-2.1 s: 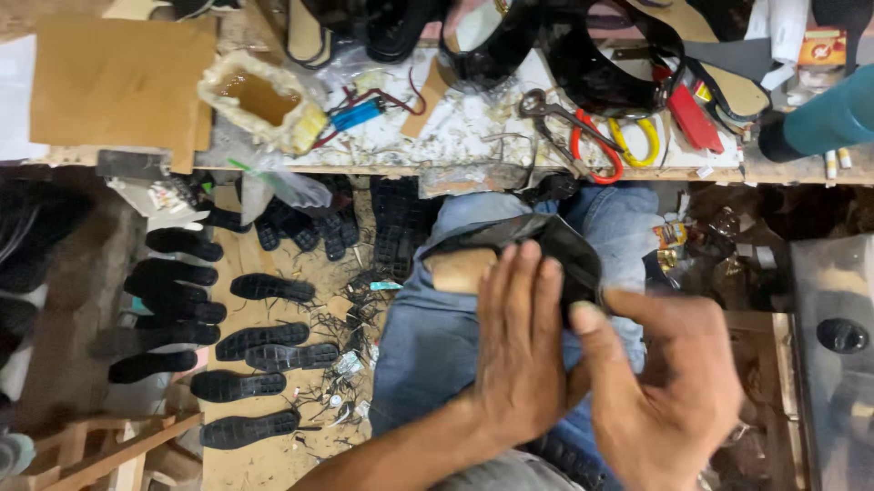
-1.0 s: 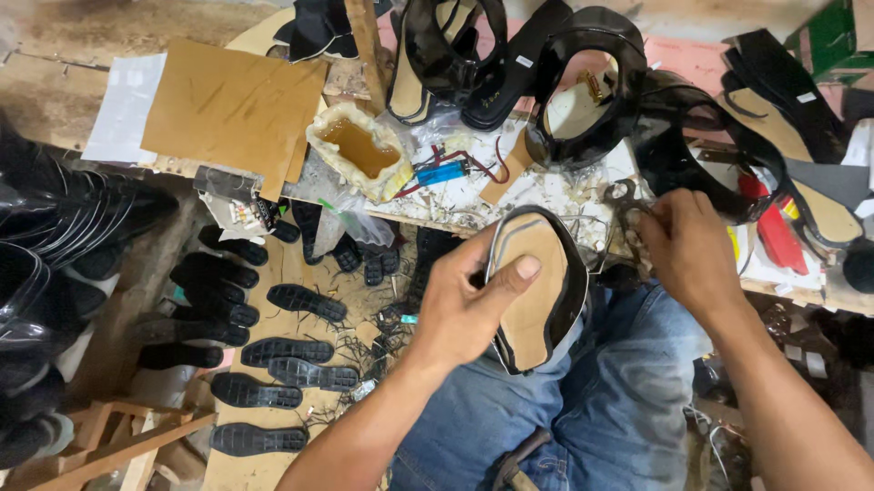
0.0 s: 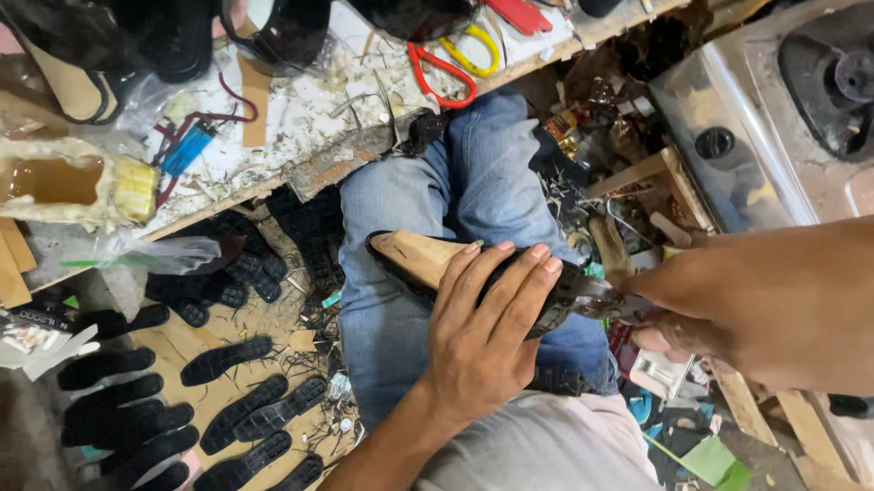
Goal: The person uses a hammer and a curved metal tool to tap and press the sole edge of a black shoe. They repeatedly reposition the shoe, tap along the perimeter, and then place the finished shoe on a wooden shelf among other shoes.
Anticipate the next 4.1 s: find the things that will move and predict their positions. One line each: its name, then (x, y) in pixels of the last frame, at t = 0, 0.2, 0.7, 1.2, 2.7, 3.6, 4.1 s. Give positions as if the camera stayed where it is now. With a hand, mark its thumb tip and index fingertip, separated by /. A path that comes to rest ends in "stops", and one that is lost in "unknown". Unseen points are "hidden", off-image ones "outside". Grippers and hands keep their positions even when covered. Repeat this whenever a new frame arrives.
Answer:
black shoe on wooden last: (471, 277) (472, 273) (373, 251) (346, 245) (359, 238) (302, 256) (317, 202)
metal pincers: (621, 306) (615, 293) (460, 260) (460, 263) (429, 219) (364, 235) (404, 64)
left hand: (541, 313)/(550, 261) (542, 312)/(550, 256) (412, 266)/(381, 218) (327, 248)/(286, 208) (386, 242)/(355, 202) (261, 261)/(251, 222) (250, 144)/(230, 127)
right hand: (651, 334)/(679, 339) (621, 330)/(645, 325) (448, 269)/(439, 233) (501, 293)/(485, 254) (434, 262)/(453, 224) (325, 255)/(332, 256) (418, 93)/(408, 46)

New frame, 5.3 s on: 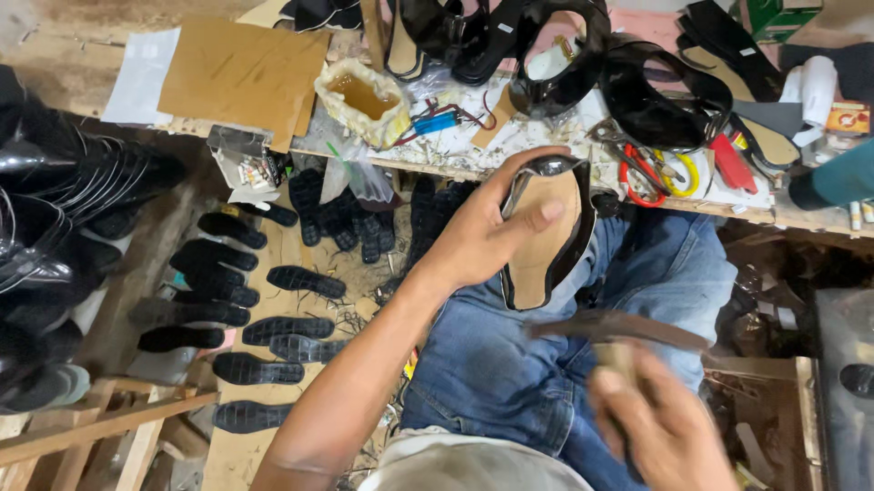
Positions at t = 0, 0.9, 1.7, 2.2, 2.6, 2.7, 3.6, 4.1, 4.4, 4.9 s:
black shoe on wooden last: (545, 232) (547, 248) (541, 276) (517, 285) (575, 303) (532, 307) (569, 372) (539, 284) (547, 294) (509, 271)
hammer with black-wrapped handle: (617, 361) (619, 276) (518, 418) stops
left hand: (556, 205)/(560, 158) (557, 225)/(552, 175) (459, 204)/(494, 186) (434, 235)/(462, 198) (466, 232)/(510, 222) (484, 250)/(502, 244) (543, 321)/(544, 330) (573, 350)/(600, 336) (554, 315)/(556, 261) (508, 239)/(506, 228)
right hand: (608, 382)/(601, 364) (604, 289)/(630, 238) (618, 385)/(620, 311) (596, 344)/(607, 306) (581, 375)/(608, 341) (570, 390)/(589, 348) (632, 336)/(611, 319) (595, 289)/(590, 270) (571, 302)/(553, 275) (638, 182)/(653, 163)

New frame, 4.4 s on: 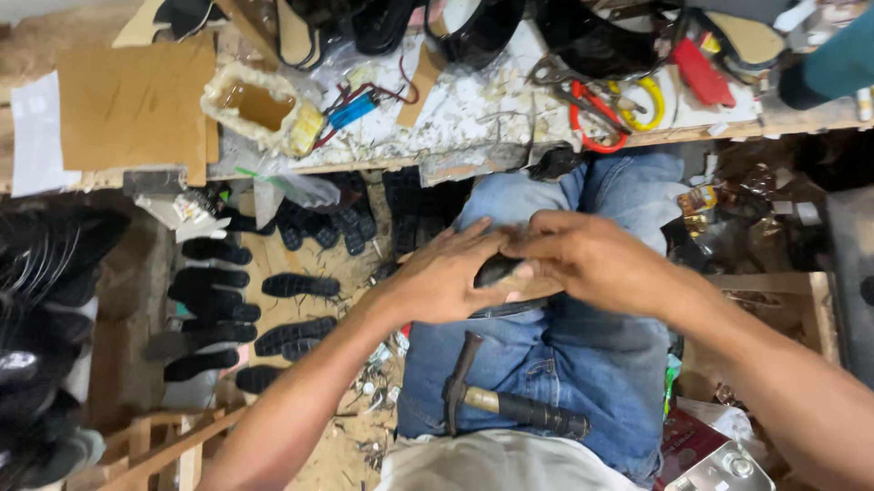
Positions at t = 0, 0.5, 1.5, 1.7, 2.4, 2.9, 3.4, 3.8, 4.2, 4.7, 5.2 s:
black shoe on wooden last: (503, 273) (462, 253) (485, 252) (487, 256) (466, 263) (473, 268) (443, 265) (476, 248) (478, 271) (472, 272) (449, 270)
metal pincers: (571, 89) (565, 81) (534, 242) (534, 243) (492, 238) (547, 266) (472, 281) (492, 290) (491, 314) (470, 326) (451, 325)
left hand: (514, 295)/(510, 231) (449, 222)/(455, 203) (506, 259)/(484, 206) (516, 261)/(492, 210) (467, 227)/(470, 197) (477, 247)/(466, 206) (397, 320)/(390, 263) (458, 306)/(441, 262) (448, 335)/(435, 283) (440, 337)/(424, 290) (420, 316)/(406, 276)
right hand: (528, 278)/(504, 252) (593, 115)/(608, 88) (545, 273)/(558, 261) (562, 274)/(572, 266) (507, 260)/(516, 246) (513, 257)/(519, 240) (466, 303)/(482, 298) (498, 318)/(515, 308) (500, 346)/(506, 332) (474, 349)/(483, 324) (461, 337)/(466, 319)

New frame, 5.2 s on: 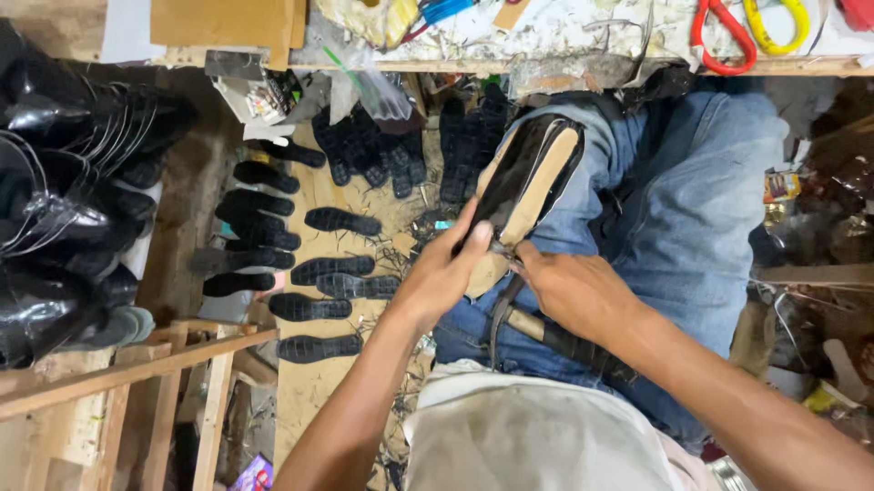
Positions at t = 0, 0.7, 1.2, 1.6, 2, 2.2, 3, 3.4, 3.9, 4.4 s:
black shoe on wooden last: (526, 194) (527, 199) (593, 274) (578, 250) (561, 212) (532, 224) (557, 254) (577, 324) (592, 250) (621, 252)
metal pincers: (513, 256) (546, 275) (584, 346) stops
left hand: (489, 234)/(476, 198) (487, 251)/(474, 197) (512, 315)/(522, 263) (517, 298)/(517, 234) (577, 258)/(561, 138) (531, 253)/(524, 155) (565, 314)/(550, 192) (588, 373)/(637, 325) (518, 229)/(584, 219) (614, 278)/(620, 233)
right hand: (524, 268)/(530, 253) (558, 304)/(573, 279) (655, 328)/(636, 247) (611, 264)/(652, 196) (574, 227)/(605, 154) (544, 233)/(559, 161) (565, 321)/(616, 185) (616, 381)/(644, 323) (633, 382)/(703, 309) (633, 348)/(691, 284)

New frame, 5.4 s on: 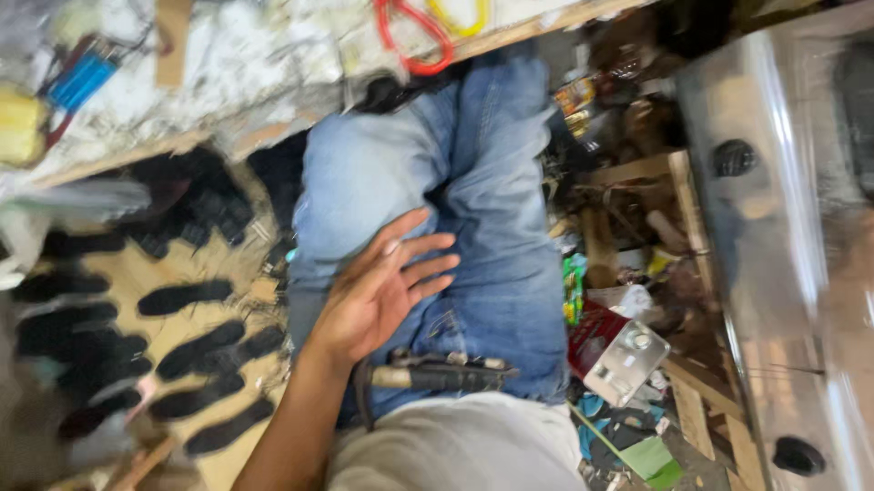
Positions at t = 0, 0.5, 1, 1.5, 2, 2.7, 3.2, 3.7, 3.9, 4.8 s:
black shoe on wooden last: hidden hidden (696, 205) (300, 271) (314, 268) (306, 277) (321, 277) (316, 284) (318, 287) (303, 286)
metal pincers: (430, 357) (430, 357) (430, 357) (408, 330) (432, 286) (375, 130) (378, 225) (370, 227) (385, 216) (366, 212)
left hand: (392, 247)/(425, 216) (392, 248)/(424, 215) (475, 270)/(458, 190) (309, 214)/(280, 157) (291, 182)/(300, 158) (287, 206)/(310, 174) (326, 229)/(327, 196) (331, 236)/(322, 198) (349, 241)/(325, 200) (335, 233)/(318, 197)

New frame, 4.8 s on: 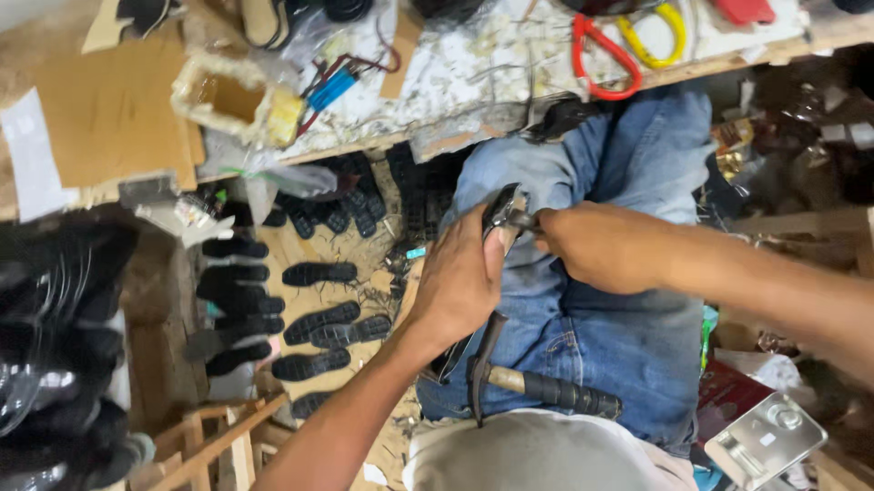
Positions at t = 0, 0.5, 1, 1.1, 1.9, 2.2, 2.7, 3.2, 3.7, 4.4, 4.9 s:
black shoe on wooden last: (462, 280) (451, 286) (459, 286) (456, 287) (523, 193) (499, 204) (510, 196) (502, 196) (522, 202) (471, 260) (526, 290)
metal pincers: (527, 222) (514, 225) (510, 218) (511, 221) (548, 163) (505, 205) (540, 179) (538, 182) (562, 222) (504, 292) (666, 316)
left hand: (500, 236)/(488, 202) (481, 216)/(489, 200) (481, 223)/(486, 202) (480, 213)/(489, 197) (523, 172)/(525, 102) (494, 164)/(512, 98) (500, 168)/(514, 108) (501, 175)/(505, 121) (511, 199)/(520, 140) (464, 262)/(470, 200) (578, 301)/(552, 245)
right hand: (549, 248)/(550, 234) (534, 238)/(525, 220) (532, 248)/(532, 230) (524, 245)/(524, 224) (630, 193)/(655, 163) (570, 178)/(565, 154) (615, 206)/(618, 171) (626, 207)/(616, 175) (590, 244)/(602, 231) (534, 290)/(547, 257) (613, 275)/(592, 264)

